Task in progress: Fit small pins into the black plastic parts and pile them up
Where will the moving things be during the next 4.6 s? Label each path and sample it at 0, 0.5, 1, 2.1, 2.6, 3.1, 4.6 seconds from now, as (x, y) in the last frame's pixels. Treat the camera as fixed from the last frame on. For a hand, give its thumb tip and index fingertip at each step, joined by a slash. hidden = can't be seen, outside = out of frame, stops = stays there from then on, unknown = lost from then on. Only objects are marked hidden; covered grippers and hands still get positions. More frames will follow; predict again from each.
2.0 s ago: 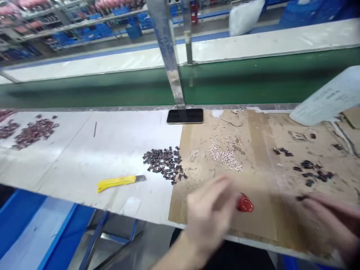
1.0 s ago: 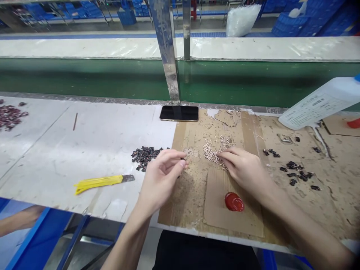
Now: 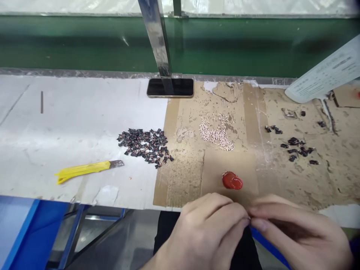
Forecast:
small black plastic part: hidden hidden hidden hidden (223, 167) (242, 192) (258, 206)
small metal pin: (249, 218) (250, 222) (257, 199) (248, 190) (240, 188) (265, 197) (260, 206)
left hand: (243, 214)/(248, 223) (242, 223)/(248, 228) (217, 170)/(219, 174) (217, 170)/(219, 175) (216, 163)/(220, 160) (241, 195)/(244, 185) (275, 219)/(241, 204)
right hand: (248, 219)/(250, 219) (252, 221)/(253, 226) (256, 202)/(256, 202) (251, 194)/(250, 192) (245, 189)/(243, 188) (263, 196)/(263, 199) (250, 212)/(258, 207)

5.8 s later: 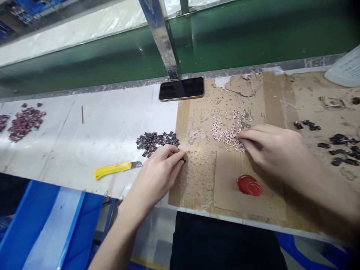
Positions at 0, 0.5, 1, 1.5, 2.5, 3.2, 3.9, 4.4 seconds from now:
small black plastic part: (184, 159) hidden hidden hidden hidden (220, 185) (257, 205) (262, 205)
small metal pin: (237, 137) (284, 159) (277, 185) (271, 197) (282, 197) (258, 195) (278, 210) (274, 210)
left hand: (180, 160)/(184, 157) (201, 169)/(216, 160) (266, 189)/(278, 187) (269, 197)/(273, 203) (249, 199)/(243, 200) (217, 189)/(222, 189) (261, 209)/(247, 204) (256, 210)/(245, 201)
right hand: (244, 138)/(238, 142) (286, 162)/(282, 155) (273, 185)/(275, 183) (269, 197)/(272, 200) (282, 199)/(283, 200) (266, 198)/(261, 195) (275, 206)/(279, 215) (274, 209)/(278, 220)

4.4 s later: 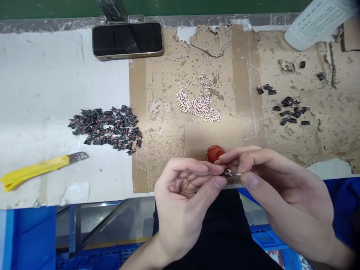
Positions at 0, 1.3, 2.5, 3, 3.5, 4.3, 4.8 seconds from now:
small black plastic part: (227, 173) (231, 177) (263, 205) (288, 209) (297, 119) hidden hidden
small metal pin: (238, 174) (236, 177) (265, 202) hidden hidden hidden hidden
small metal pin: hidden hidden hidden hidden hidden (196, 102) (247, 136)
left hand: (222, 177)/(210, 173) (232, 180)/(229, 176) (265, 212)/(254, 207) unknown
right hand: (238, 173)/(241, 183) (234, 181)/(235, 181) (257, 198)/(268, 211) (275, 207)/(293, 213) (293, 122)/(301, 109) (205, 103)/(198, 107) (244, 136)/(239, 130)

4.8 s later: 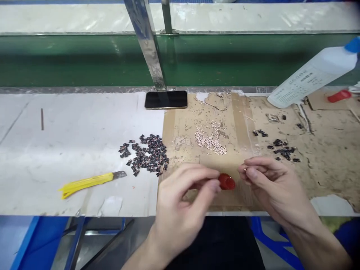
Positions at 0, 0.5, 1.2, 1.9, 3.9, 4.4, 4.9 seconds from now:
small black plastic part: hidden hidden hidden (210, 186) (270, 167) (272, 162) (272, 162)
small black plastic part: hidden hidden hidden hidden (164, 170) (163, 177) (163, 181)
small metal pin: (245, 170) (243, 183) (241, 206) (234, 189) hidden hidden hidden
left hand: (210, 180)/(217, 177) (236, 186)/(243, 187) (238, 207)/(245, 210) (210, 191)/(216, 187) (163, 178)/(164, 172) (159, 179)/(163, 178) (162, 181)/(164, 181)
right hand: (243, 169)/(240, 164) (244, 187)/(244, 183) (243, 205)/(243, 207) (239, 191)/(236, 189) (276, 171)/(276, 168) (218, 148)/(212, 144) (218, 142)/(212, 146)

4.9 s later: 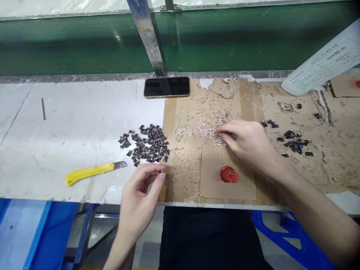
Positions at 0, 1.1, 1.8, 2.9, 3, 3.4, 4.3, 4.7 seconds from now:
small black plastic part: (163, 172) hidden hidden hidden hidden (206, 180) (239, 187) (241, 190)
small metal pin: (217, 133) (254, 172) (250, 178) (235, 194) (236, 191) (238, 181) (249, 190) (244, 190)
left hand: (162, 172)/(164, 172) (245, 176)/(252, 175) (253, 180)/(251, 189) unknown
right hand: (222, 132)/(215, 137) (252, 175)/(263, 162) (248, 181)/(251, 182) (240, 196)/(240, 199) (252, 193)/(251, 195) (243, 185)/(240, 185) (250, 189)/(250, 192) (244, 191)/(245, 194)

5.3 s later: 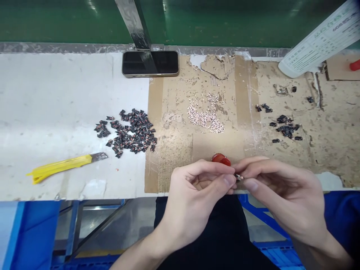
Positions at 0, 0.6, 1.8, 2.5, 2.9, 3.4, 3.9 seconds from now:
small metal pin: hidden hidden hidden (211, 117) (231, 110) (245, 135) (238, 143)
left hand: (236, 175)/(237, 175) (242, 174)/(236, 180) (153, 152)/(155, 148) (151, 159)/(153, 158) (190, 147)/(199, 142) (236, 140)/(245, 138) (228, 144)/(238, 143)
right hand: (241, 180)/(243, 182) (240, 182)/(247, 175) (259, 130)/(256, 124) (218, 119)/(209, 125) (230, 113)/(232, 111) (246, 132)/(251, 123) (239, 145)/(248, 136)

